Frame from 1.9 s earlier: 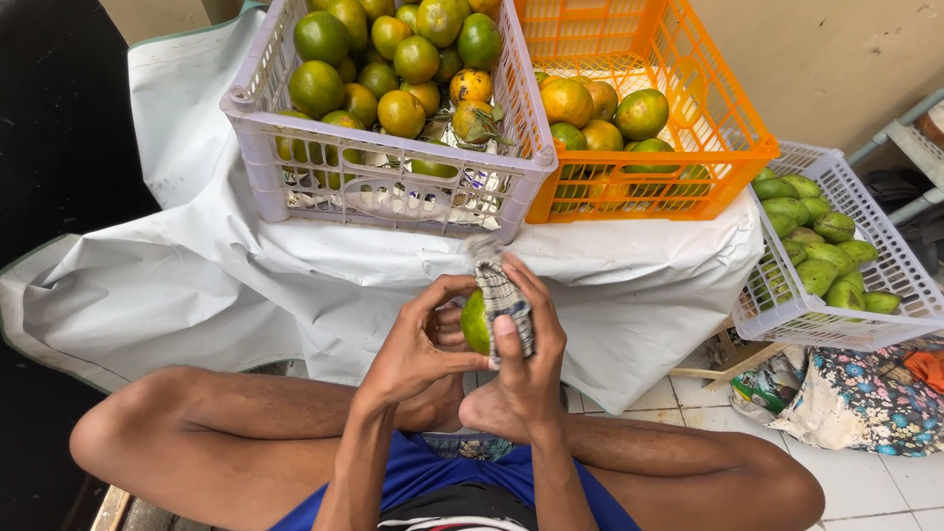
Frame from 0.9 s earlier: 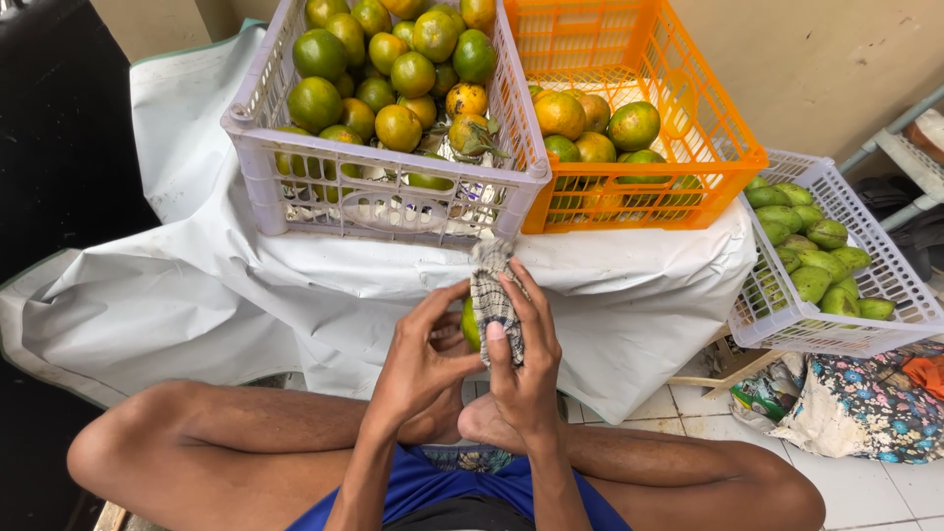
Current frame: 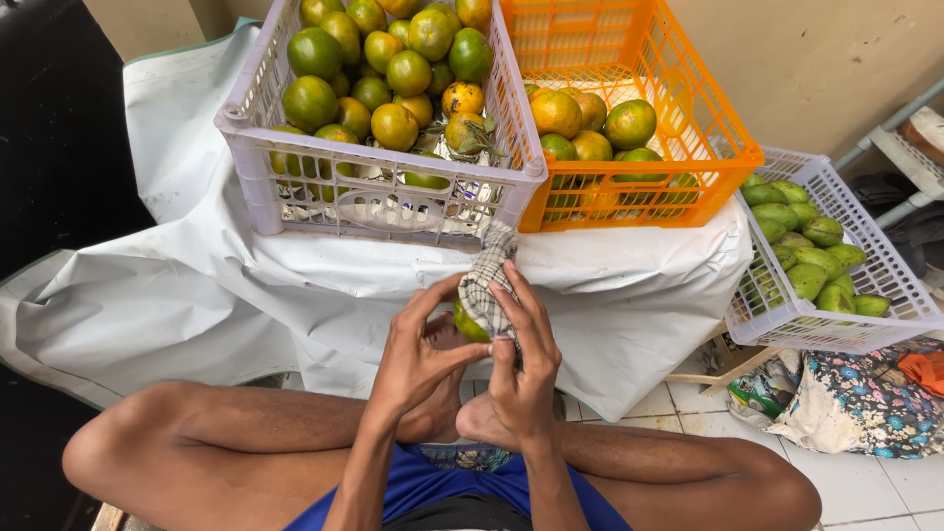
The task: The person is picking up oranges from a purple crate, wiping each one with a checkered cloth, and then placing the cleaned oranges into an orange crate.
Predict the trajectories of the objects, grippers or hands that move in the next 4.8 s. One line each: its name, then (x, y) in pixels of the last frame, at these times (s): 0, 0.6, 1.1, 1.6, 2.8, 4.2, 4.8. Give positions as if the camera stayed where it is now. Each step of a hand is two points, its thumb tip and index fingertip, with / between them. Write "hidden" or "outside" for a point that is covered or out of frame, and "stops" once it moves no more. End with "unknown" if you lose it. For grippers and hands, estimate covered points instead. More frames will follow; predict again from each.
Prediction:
large green orange: (476, 316) (485, 336) (480, 338) (486, 335) (476, 323) (488, 341) (501, 340)
checkered cloth: (488, 283) (493, 298) (491, 304) (491, 294) (497, 295) (496, 307) (483, 318)
left hand: (492, 356)/(470, 275) (492, 383)/(485, 313) (484, 385)/(477, 306) (493, 371)/(483, 300) (487, 366)/(469, 287) (499, 380)/(492, 304) (504, 381)/(506, 301)
right hand: (496, 333)/(487, 287) (498, 333)/(495, 286) (497, 336)/(490, 278) (506, 322)/(499, 275) (514, 315)/(485, 273) (500, 326)/(495, 279) (538, 295)/(500, 303)

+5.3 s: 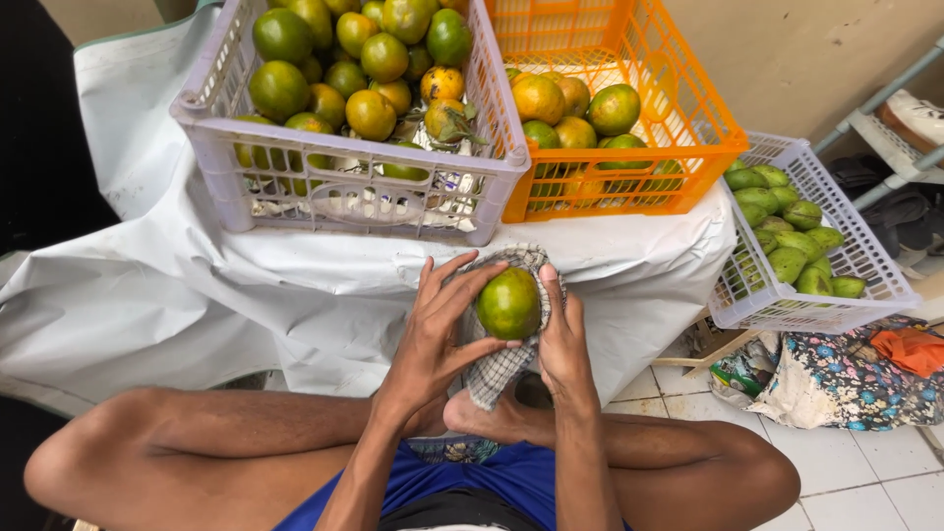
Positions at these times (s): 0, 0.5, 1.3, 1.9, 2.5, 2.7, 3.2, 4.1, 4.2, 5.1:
large green orange: (509, 304) (584, 126) (617, 119) (614, 120) (616, 121) (606, 126) (602, 113) stops
checkered cloth: (509, 339) (671, 151) (665, 124) (665, 126) (668, 124) (675, 121) outside (420, 83) (416, 81) (408, 44)
left hand: (516, 347)/(507, 266) (582, 175)/(594, 73) (627, 133)/(631, 93) (618, 142)/(630, 94) (618, 145)/(630, 96) (613, 143)/(623, 98) outside (295, 44)/outside (297, 48)/outside (312, 32)/outside
right hand: (548, 268)/(523, 276) (723, 115)/(720, 72) (694, 93)/(668, 76) (693, 93)/(668, 79) (696, 87)/(670, 70) (717, 72)/(688, 55) outside (407, 18)/(387, 5) (404, 17)/(382, 8) outside

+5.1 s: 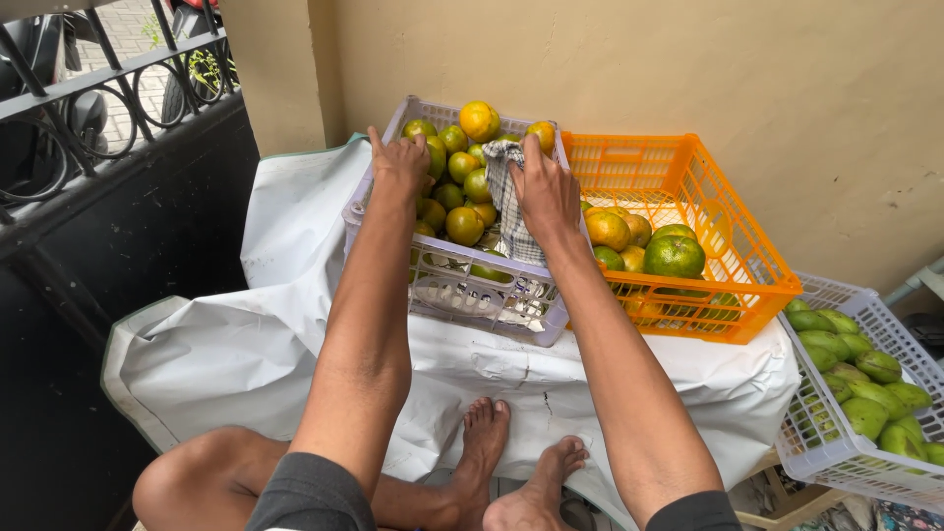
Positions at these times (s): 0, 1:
checkered cloth: (510, 199) (487, 212)
left hand: (431, 179)/(411, 136) (449, 157)/(436, 111)
right hand: (517, 163)/(524, 149) (513, 175)/(508, 164)

